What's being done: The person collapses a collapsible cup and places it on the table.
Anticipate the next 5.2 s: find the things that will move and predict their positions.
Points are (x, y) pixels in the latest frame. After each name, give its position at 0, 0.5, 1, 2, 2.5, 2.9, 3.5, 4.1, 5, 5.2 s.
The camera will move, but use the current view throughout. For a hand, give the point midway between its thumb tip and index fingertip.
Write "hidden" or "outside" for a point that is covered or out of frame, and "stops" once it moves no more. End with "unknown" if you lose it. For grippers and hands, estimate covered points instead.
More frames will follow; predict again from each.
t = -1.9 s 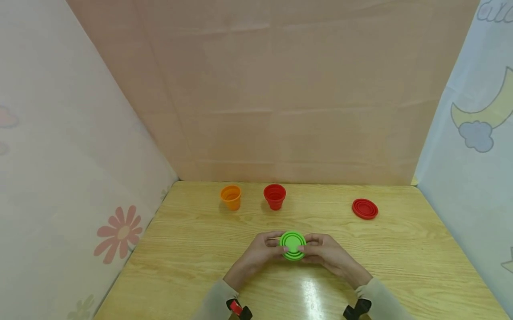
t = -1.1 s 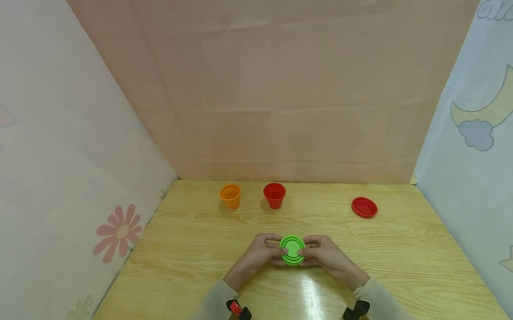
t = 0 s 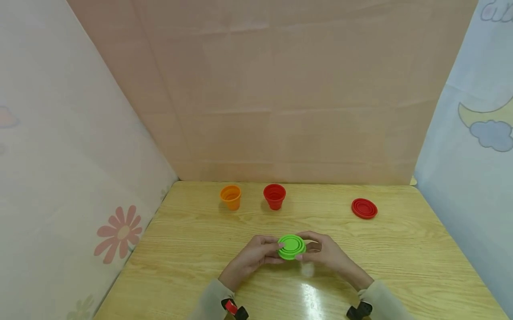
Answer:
green collapsible cup: (292, 246) (295, 245) (294, 244) (288, 245) (289, 244) (292, 246) (297, 242) (312, 218) (318, 204) (318, 203)
left hand: (290, 248) (292, 250) (289, 247) (286, 246) (284, 241) (285, 244) (291, 240) (308, 216) (313, 203) (313, 201)
right hand: (300, 249) (307, 249) (306, 247) (303, 247) (304, 246) (306, 248) (312, 245) (327, 221) (333, 204) (333, 203)

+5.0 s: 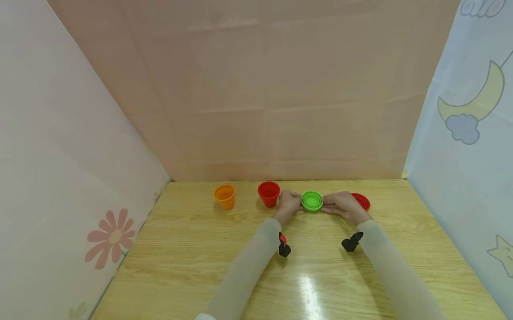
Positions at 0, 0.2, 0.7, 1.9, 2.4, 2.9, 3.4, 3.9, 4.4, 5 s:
red collapsible cup: (269, 194) (269, 194) (269, 194) (269, 194) (269, 194) (269, 194) (269, 193) (270, 193) (273, 200) (285, 219)
left hand: (308, 199) (307, 198) (305, 201) (292, 221) (269, 213) (269, 199) (270, 196) (271, 195) (275, 202) (286, 222)
right hand: (327, 200) (327, 199) (326, 199) (322, 197) (299, 198) (283, 198) (277, 196) (278, 195) (283, 202) (296, 223)

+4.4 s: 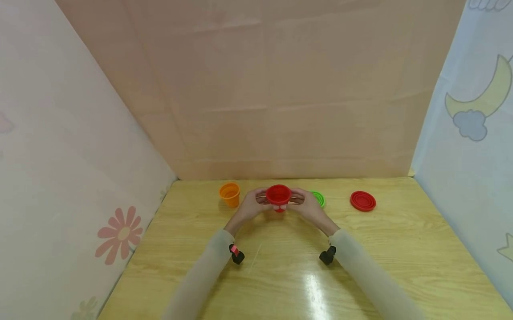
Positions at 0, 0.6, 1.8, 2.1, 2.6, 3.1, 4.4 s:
red collapsible cup: (278, 197) (290, 216) (290, 233) (291, 230) stops
left hand: (280, 200) (291, 219) (292, 230) (292, 230) (289, 221) (289, 224) (291, 229)
right hand: (288, 200) (301, 220) (304, 224) (306, 225) (308, 223) (307, 226) (305, 228)

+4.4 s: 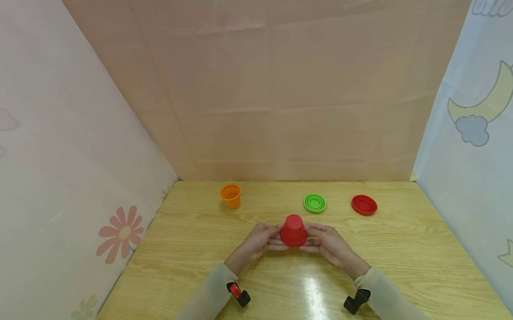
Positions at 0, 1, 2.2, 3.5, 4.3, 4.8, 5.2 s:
right hand: (305, 231) (304, 237) (306, 241) (303, 243) (304, 242) (301, 240) (300, 240)

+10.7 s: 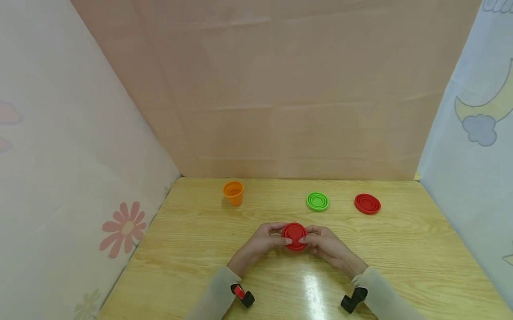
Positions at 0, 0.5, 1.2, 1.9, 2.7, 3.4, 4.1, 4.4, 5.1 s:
left hand: (297, 236) (297, 238) (299, 235) (295, 235) (292, 235) (290, 230) (292, 230) (290, 229) (287, 233)
right hand: (305, 242) (301, 242) (303, 238) (305, 239) (303, 234) (306, 234) (305, 231) (305, 231) (307, 237)

